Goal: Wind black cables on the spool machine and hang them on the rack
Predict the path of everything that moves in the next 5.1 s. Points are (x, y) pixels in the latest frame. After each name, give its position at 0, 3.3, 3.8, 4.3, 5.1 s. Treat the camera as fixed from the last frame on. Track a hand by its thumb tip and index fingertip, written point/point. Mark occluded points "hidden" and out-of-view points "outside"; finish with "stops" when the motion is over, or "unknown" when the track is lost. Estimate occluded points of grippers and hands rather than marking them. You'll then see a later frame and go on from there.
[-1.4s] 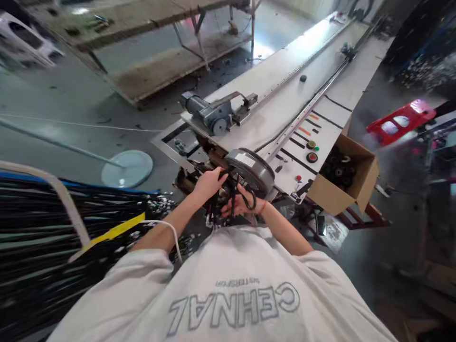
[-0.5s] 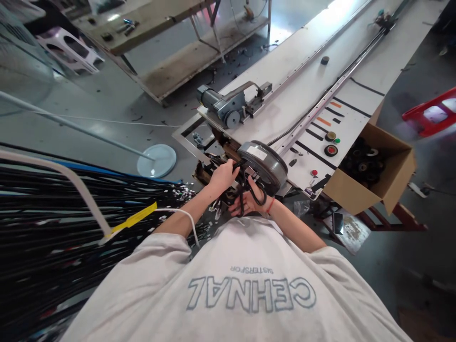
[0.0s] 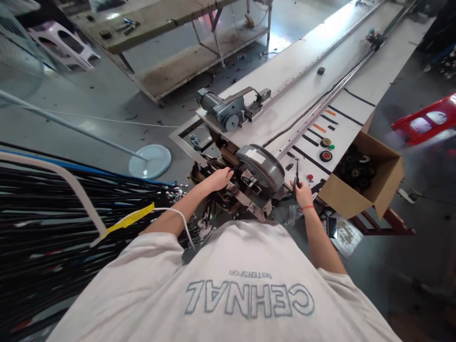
black cable harness with connectors: (294, 125) (187, 231) outside outside hidden
left hand: (233, 172)/(231, 177) (141, 252)/(164, 261) outside/(52, 337) unknown

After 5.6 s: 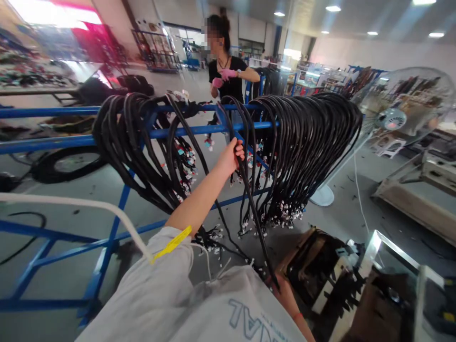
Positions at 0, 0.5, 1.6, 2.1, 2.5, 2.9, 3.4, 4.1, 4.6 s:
black cable harness with connectors: (249, 195) (232, 176) hidden hidden hidden outside outside (336, 233) (329, 212)
left hand: (238, 133)/(241, 144) (233, 121)/(239, 128) unknown

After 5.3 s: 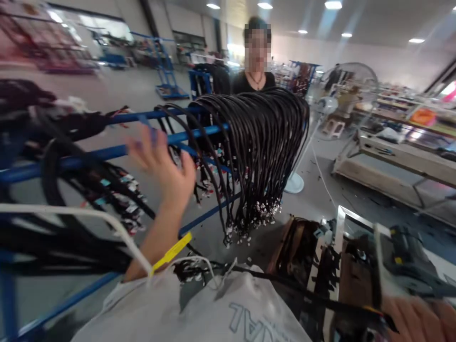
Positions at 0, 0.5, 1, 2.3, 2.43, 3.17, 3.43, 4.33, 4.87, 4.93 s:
black cable harness with connectors: (125, 185) (133, 135) (179, 161) hidden hidden hidden hidden hidden hidden hidden
black cable harness with connectors: hidden hidden (328, 289) (318, 226) (320, 234) (318, 246) (313, 259) (289, 305) (339, 321) (345, 320)
left hand: (193, 161)/(167, 140) (180, 129)/(155, 117) unknown

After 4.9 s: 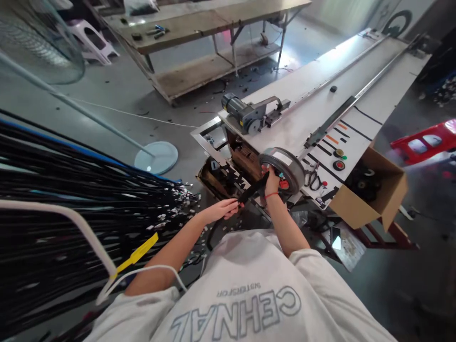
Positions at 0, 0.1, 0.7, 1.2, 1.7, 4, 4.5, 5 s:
black cable harness with connectors: (251, 192) (251, 188) (262, 181) (264, 178) (265, 180) hidden hidden hidden
grey metal sliding clamp carriage: (330, 122) (330, 122) (330, 122) (330, 122) (330, 122) (326, 123) (301, 150) (312, 138)
left hand: (240, 204)/(242, 208) (240, 200)/(241, 204) (255, 186)/(254, 186) (261, 179)/(260, 183) (262, 184)/(260, 190) unknown

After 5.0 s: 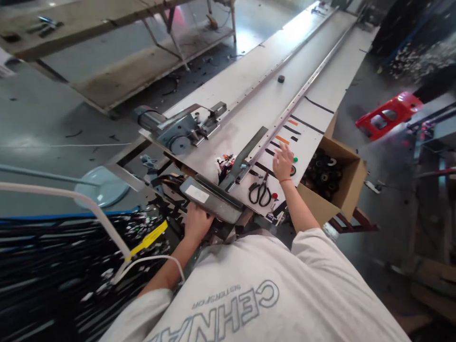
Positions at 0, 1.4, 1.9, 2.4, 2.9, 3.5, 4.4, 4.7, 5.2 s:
black cable harness with connectors: hidden (195, 227) (202, 217) (204, 215) (198, 222) (197, 224) (200, 224) (197, 226) (201, 220)
right hand: (276, 155)/(273, 148) (274, 189)/(291, 189) (279, 189)/(293, 186) (281, 187)/(293, 187) (283, 188)/(292, 187) (285, 188)/(293, 186) (281, 188)/(293, 187) stops

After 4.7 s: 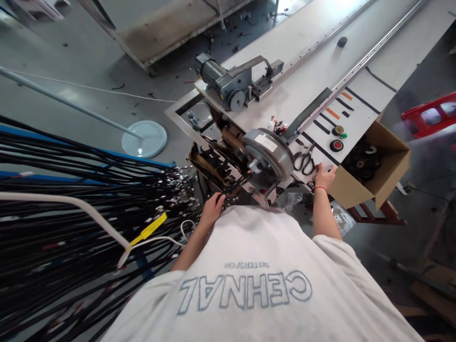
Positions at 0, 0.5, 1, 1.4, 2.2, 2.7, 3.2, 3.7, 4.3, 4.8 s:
black cable harness with connectors: (237, 183) (240, 179) (241, 179) (240, 180) (241, 177) (235, 185) (236, 184) (238, 183) (244, 175) (240, 188)
left hand: (225, 196)/(226, 198) (236, 190)/(236, 186) unknown

